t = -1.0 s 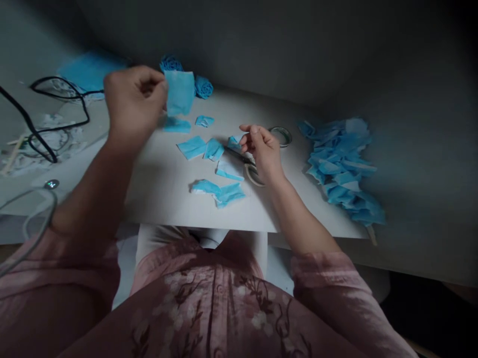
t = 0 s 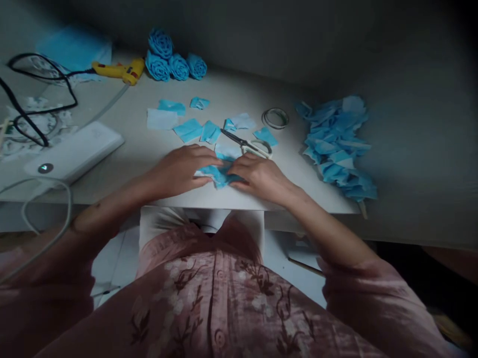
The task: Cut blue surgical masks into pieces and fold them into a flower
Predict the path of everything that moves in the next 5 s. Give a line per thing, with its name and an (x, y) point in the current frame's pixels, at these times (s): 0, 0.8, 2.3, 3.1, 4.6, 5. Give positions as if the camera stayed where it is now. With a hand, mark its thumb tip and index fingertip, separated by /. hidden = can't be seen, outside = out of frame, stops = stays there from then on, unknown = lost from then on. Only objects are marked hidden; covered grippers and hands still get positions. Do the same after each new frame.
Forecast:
square blue mask piece: (225, 176) (240, 134) (223, 120) (223, 110) (241, 98) (224, 107)
crumpled blue and white mask piece: (207, 172) (220, 160) stops
left hand: (211, 175)/(222, 167) (209, 128)/(214, 125) (216, 117)/(212, 116) (212, 121)/(221, 124) (213, 111)/(218, 108) (224, 125)/(214, 136)
right hand: (231, 182)/(227, 177) (248, 128)/(249, 138) (230, 113)/(234, 117) (235, 108)/(232, 126) (248, 99)/(250, 84) (231, 112)/(238, 90)

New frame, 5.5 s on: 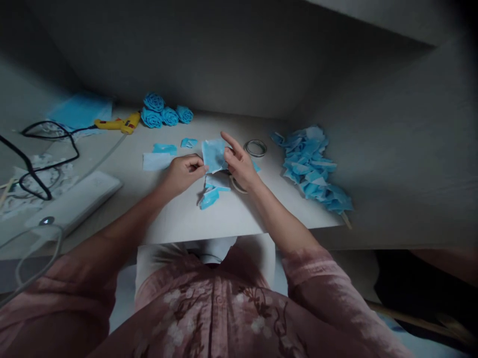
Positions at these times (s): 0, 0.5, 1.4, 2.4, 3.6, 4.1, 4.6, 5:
square blue mask piece: (215, 156) (211, 163) (202, 159) (203, 155) (204, 159) (204, 161) (207, 160) (208, 159)
left hand: (209, 167)/(200, 174) (213, 163)/(205, 169) (205, 154)/(201, 165) (209, 170)/(208, 148) (209, 169)/(205, 145) (209, 173)/(208, 148) (208, 172)/(208, 147) (198, 146)/(202, 142)
right hand: (221, 151)/(219, 134) (212, 160)/(213, 140) (212, 166)/(208, 169) (210, 166)/(208, 168) (215, 160)/(211, 160) (212, 164)/(210, 168) stops

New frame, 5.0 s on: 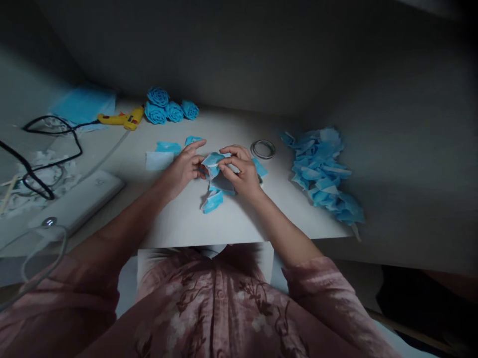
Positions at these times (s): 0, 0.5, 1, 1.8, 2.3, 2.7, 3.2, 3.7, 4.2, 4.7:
square blue mask piece: (214, 162) (208, 166) (210, 161) (217, 166) (225, 170) (229, 170) hidden (219, 162) (209, 167) (213, 158)
left hand: (203, 149)/(208, 143) (210, 168)/(208, 145) (206, 161)/(204, 144) (218, 172)/(215, 135) (217, 158)/(218, 144) (207, 143)/(205, 147) (80, 143)/(73, 152) unknown
right hand: (218, 165)/(216, 167) (212, 175)/(208, 176) (222, 165)/(217, 167) (219, 148)/(219, 125) (224, 153)/(234, 128) (228, 155)/(236, 131) unknown

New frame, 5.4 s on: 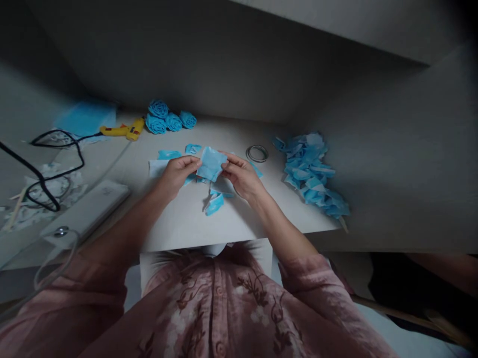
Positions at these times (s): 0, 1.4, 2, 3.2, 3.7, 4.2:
square blue mask piece: (211, 164) (168, 182) (156, 182) stops
small folded blue and white mask piece: (232, 161) (232, 161) (232, 161) (230, 159) (220, 163) (205, 164)
left hand: (206, 163)/(202, 169) (167, 175)/(175, 175) (194, 169)/(201, 173) (197, 169)/(199, 172) (204, 163)/(208, 161) (203, 165)/(199, 169)
right hand: (219, 165)/(217, 155) (269, 172)/(264, 171) (241, 184)/(236, 182) (235, 162)/(231, 162) (228, 161)/(229, 163) (215, 163)/(213, 150)

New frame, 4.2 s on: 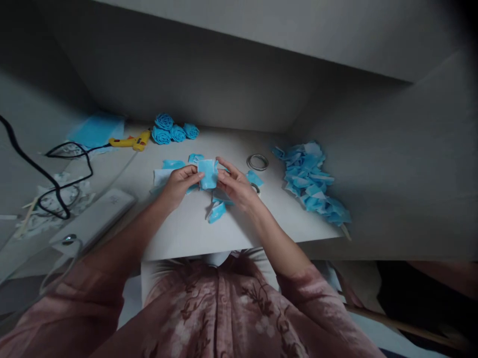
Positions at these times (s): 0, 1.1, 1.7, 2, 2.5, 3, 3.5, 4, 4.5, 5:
crumpled blue and white mask piece: (217, 212) (217, 212) (218, 206) (216, 201) (215, 194) (211, 183) (212, 181) (209, 174) (210, 175) (225, 179)
small folded blue and white mask piece: (208, 173) (235, 163) stops
left hand: (206, 175)/(201, 178) (207, 177)/(208, 183) (214, 201)/(213, 203) (214, 189)/(210, 196) (216, 188)/(212, 191) (212, 182)/(205, 180) (210, 179)/(205, 184) (211, 178)/(205, 179) (208, 172)/(201, 179) (213, 186)/(215, 194)
right hand: (217, 172)/(215, 160) (239, 192)/(233, 186) (225, 196)/(218, 195) (220, 193)/(222, 198) (221, 189)/(215, 190) (214, 181)/(221, 190) (218, 178)/(224, 185) (208, 176)/(212, 170) (218, 176)/(216, 165) (220, 174)/(220, 170)

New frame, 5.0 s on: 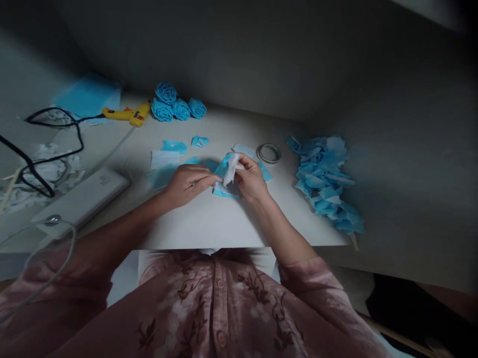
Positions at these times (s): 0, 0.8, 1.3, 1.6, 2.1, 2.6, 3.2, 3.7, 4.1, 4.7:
crumpled blue and white mask piece: (231, 169) (222, 176) (220, 176) (218, 177) (227, 172) (225, 171) (226, 168) (212, 178) (215, 173) (216, 174)
left hand: (216, 177)/(217, 186) (213, 168)/(207, 174) (208, 156)/(212, 165) (214, 170)/(210, 169) (210, 167)/(204, 169) (215, 166)/(211, 172) (209, 161)/(211, 160) (218, 177)/(210, 143) (210, 166)/(206, 143) (212, 168)/(206, 141)
right hand: (226, 164)/(225, 159) (217, 167)/(223, 168) (221, 165)/(225, 169) (220, 166)/(223, 170) (226, 162)/(229, 166) (229, 160)/(230, 162) (225, 162)/(230, 148) (215, 172)/(217, 153) (220, 163)/(226, 144) (221, 162)/(223, 168)

